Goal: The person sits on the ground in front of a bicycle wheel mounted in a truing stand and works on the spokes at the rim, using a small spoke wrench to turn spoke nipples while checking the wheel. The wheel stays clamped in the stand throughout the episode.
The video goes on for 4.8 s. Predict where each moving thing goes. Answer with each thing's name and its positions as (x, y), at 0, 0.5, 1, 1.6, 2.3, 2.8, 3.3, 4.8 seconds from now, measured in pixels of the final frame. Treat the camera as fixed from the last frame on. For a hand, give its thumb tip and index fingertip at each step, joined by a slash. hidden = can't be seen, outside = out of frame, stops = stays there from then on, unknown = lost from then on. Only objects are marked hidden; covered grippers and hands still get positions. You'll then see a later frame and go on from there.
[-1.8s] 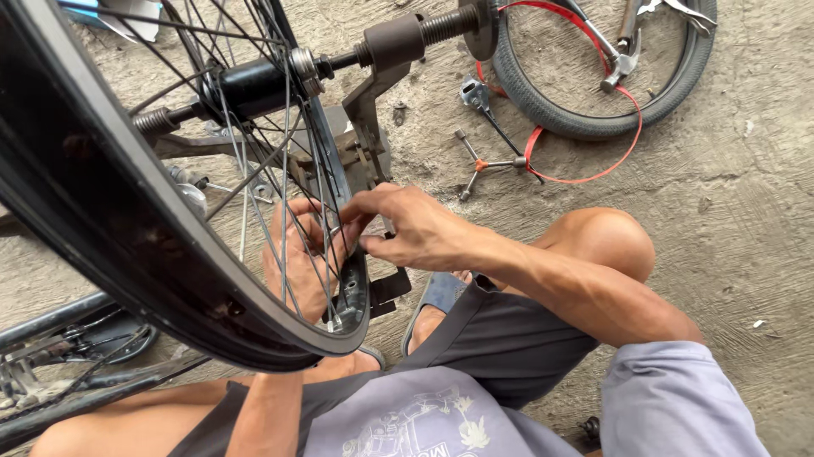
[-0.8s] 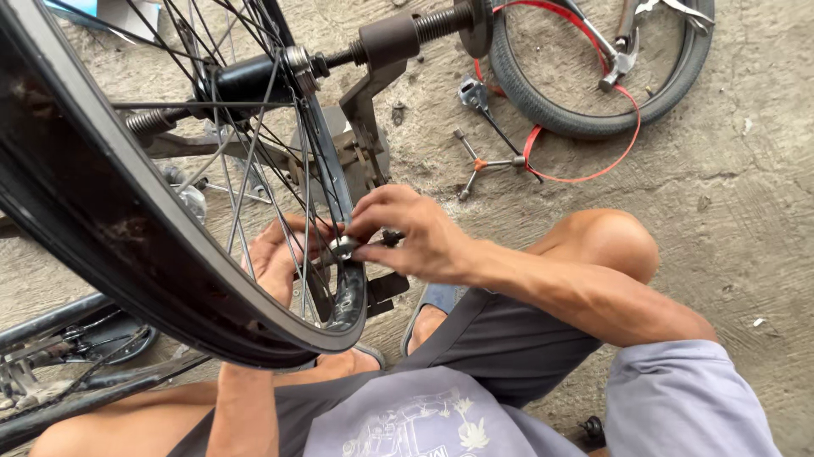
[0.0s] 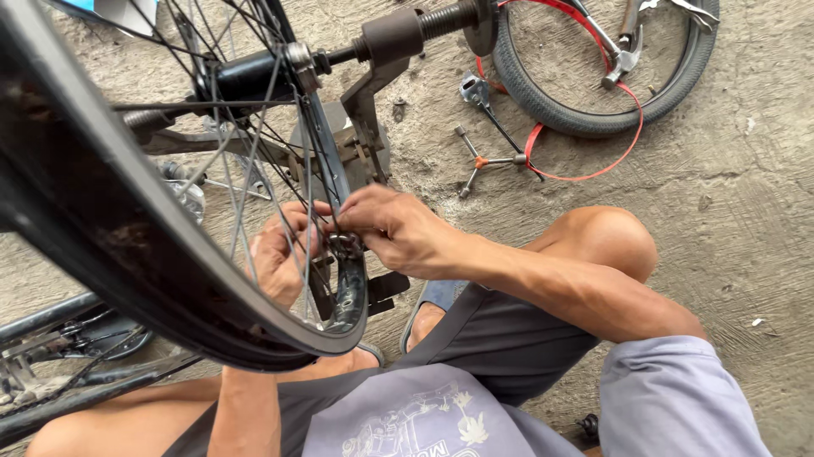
small round metal spoke wrench: (342, 241) (343, 241) (345, 242) (342, 238) (343, 241) (364, 205) (330, 249) (332, 238)
left hand: (314, 229)/(322, 236) (316, 232)/(323, 234) (339, 250)/(327, 238) (350, 257)/(328, 235) (348, 260)/(336, 250) (324, 233)/(327, 231) (314, 244)/(322, 223) (347, 251)/(314, 200)
right hand: (357, 237)/(333, 224) (359, 235)/(337, 220) (356, 273)/(343, 223) (363, 241)/(341, 225) (358, 254)/(351, 227) (380, 214)/(367, 193) (349, 250)/(342, 232) (365, 245)/(337, 232)

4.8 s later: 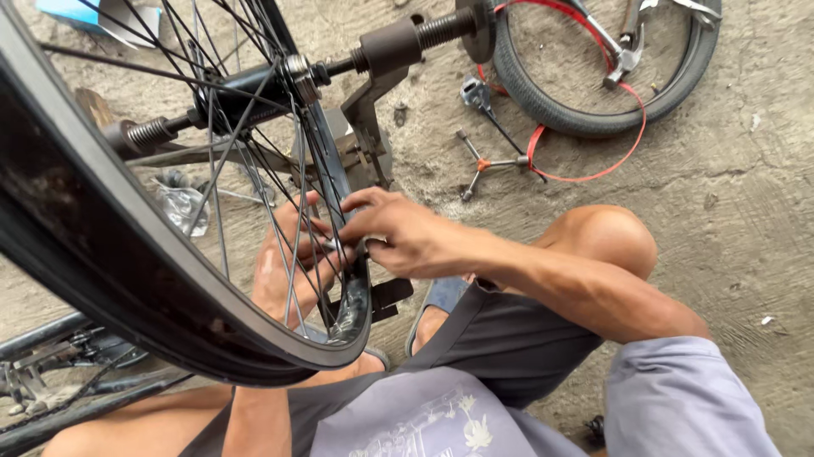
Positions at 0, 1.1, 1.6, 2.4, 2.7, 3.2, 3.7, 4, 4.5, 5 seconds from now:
left hand: (350, 256)/(317, 206) (349, 258)/(327, 209) (347, 227)/(336, 204) (335, 239)/(335, 230) (331, 242)/(334, 225) (337, 234)/(327, 225) (326, 239)/(327, 226) (342, 237)/(322, 223) (344, 242)/(326, 219) (357, 254)/(333, 217)
right hand: (368, 251)/(340, 238) (354, 244)/(346, 243) (358, 253)/(340, 226) (363, 255)/(361, 229) (360, 256)/(365, 233) (363, 253)/(359, 228) (356, 257)/(350, 230) (360, 256)/(353, 230) (362, 255)/(362, 230) (373, 251)/(352, 230)

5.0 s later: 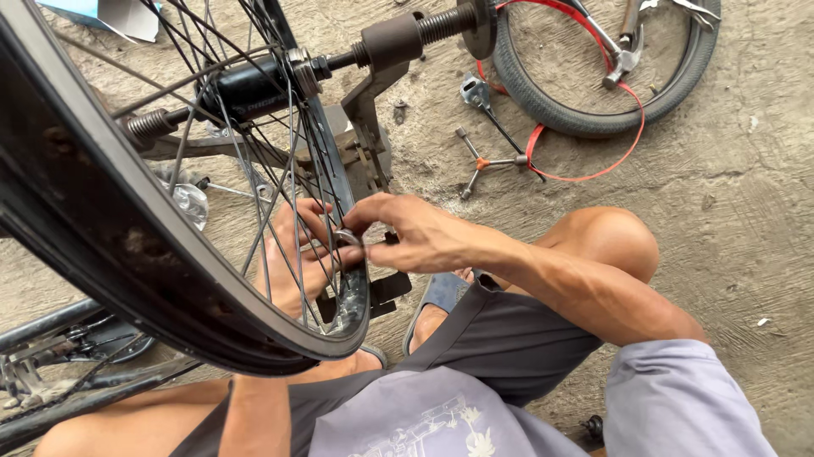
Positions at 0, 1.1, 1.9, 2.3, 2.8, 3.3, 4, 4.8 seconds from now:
small round metal spoke wrench: (348, 240) (348, 238) (345, 244) (363, 210) (329, 250) (332, 250) (331, 248) (328, 234)
left hand: (355, 251)/(331, 214) (348, 245)/(333, 230) (315, 226)/(323, 215) (325, 224)/(333, 236) (309, 229)/(324, 227) (322, 248)/(332, 234) (317, 249)/(327, 236) (338, 241)/(333, 227)
right hand: (371, 248)/(350, 227) (365, 236)/(360, 222) (360, 254)/(359, 229) (375, 224)/(373, 208) (343, 263)/(342, 234) (350, 263)/(351, 237) (352, 258)/(351, 238) (343, 233)/(351, 204)

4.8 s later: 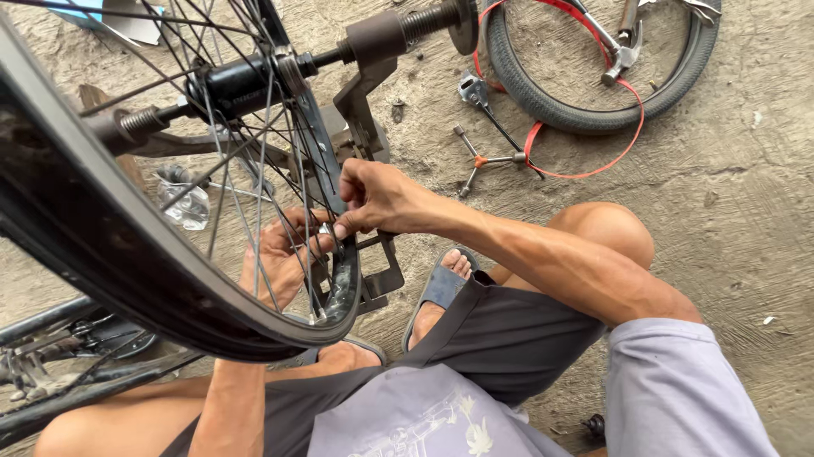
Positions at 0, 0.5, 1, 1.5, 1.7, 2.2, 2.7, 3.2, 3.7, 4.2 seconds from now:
black spoked bicycle wheel: (239, 86) (241, 89) (252, 97) (256, 94) (247, 89) (249, 84) (249, 89) stops
small round metal spoke wrench: (326, 231) (335, 230) (336, 243) (340, 238) (344, 237) (336, 241) (360, 250) (339, 241) stops
left hand: (335, 238)/(331, 225) (329, 223)/(327, 227) (334, 252)/(331, 240) (312, 274)/(299, 270) (324, 263)/(306, 266) (321, 206)/(319, 214) (334, 228)/(337, 227) (333, 248)/(332, 223) (349, 252)/(322, 234) (340, 250)/(333, 219)
right hand: (340, 231)/(349, 202) (346, 250)/(336, 211) (347, 249)/(346, 218) (342, 248)/(339, 225) (348, 233)/(346, 220) (344, 248)/(349, 225) (379, 253)/(369, 234) (352, 239)/(342, 221) (358, 248)/(343, 224) (363, 257)/(347, 227)

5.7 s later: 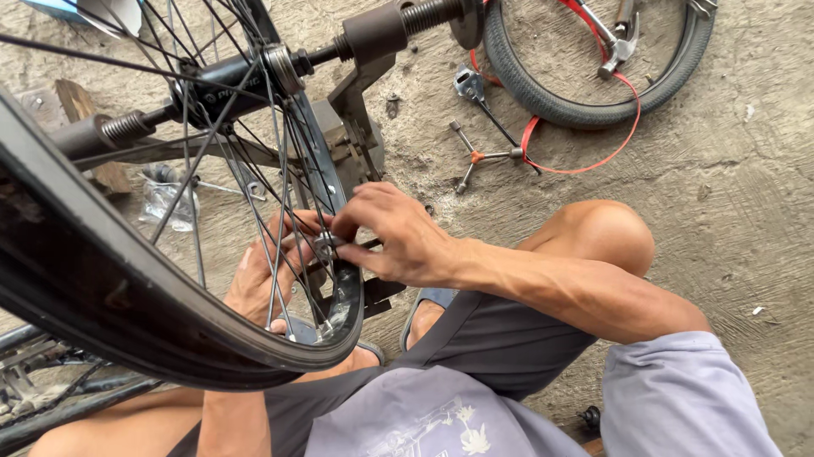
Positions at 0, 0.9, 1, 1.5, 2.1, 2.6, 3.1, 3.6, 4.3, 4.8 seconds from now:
small round metal spoke wrench: (326, 245) (328, 244) (327, 238) (322, 236) (329, 240) (353, 182) (339, 240) (337, 234) (343, 235) (339, 227)
left hand: (309, 239)/(318, 224) (326, 252)/(332, 233) (327, 251)/(328, 224) (332, 251)/(320, 219) (320, 245)/(327, 221) (308, 215)/(319, 194) (324, 229)/(332, 226) (344, 243)/(324, 221) (328, 227)/(339, 217) (341, 234)/(326, 216)
right hand: (345, 252)/(340, 228) (348, 235)/(342, 222) (344, 230)/(333, 226) (344, 231)/(323, 222) (347, 243)/(338, 227) (363, 195)/(357, 175) (352, 247)/(347, 218) (359, 241)/(338, 217) (358, 253)/(347, 225) (350, 227)/(337, 218)

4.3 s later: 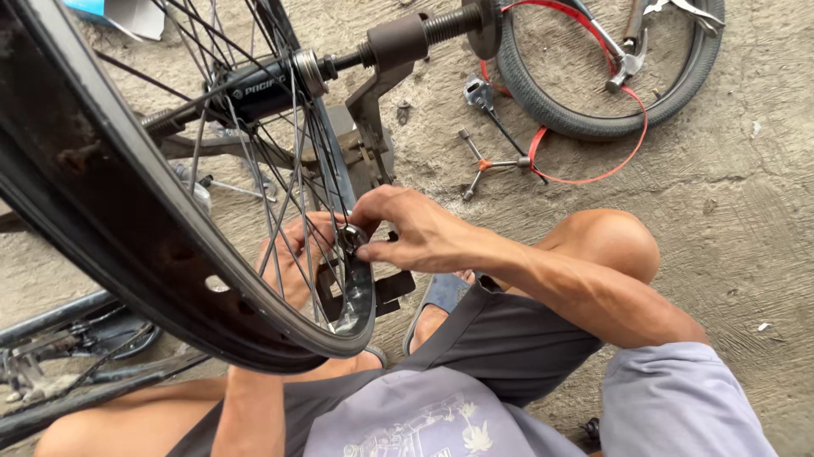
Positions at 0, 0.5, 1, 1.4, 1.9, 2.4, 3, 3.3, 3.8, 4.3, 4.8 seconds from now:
small round metal spoke wrench: (352, 237) (349, 230) (355, 235) (351, 234) (341, 236) (332, 237) (344, 229) (331, 240) (340, 238) (329, 231) hidden
left hand: (338, 229)/(348, 220) (350, 236)/(336, 218) (374, 252)/(346, 226) (346, 231)/(341, 224) (322, 207)/(323, 213) (321, 227)/(334, 218) (331, 238)/(339, 220) (336, 248)/(343, 229) (330, 244)/(336, 232) (325, 235)/(334, 222) (313, 217)/(331, 205)
right hand: (367, 255)/(356, 228) (359, 229)/(347, 221) (386, 234)/(362, 226) (365, 259)/(364, 233) (349, 248)/(361, 239) (340, 245)/(347, 237) (350, 246)/(360, 242) (342, 255)/(345, 243) (346, 257)/(357, 244) (340, 247)/(339, 237) (336, 242)/(335, 239)

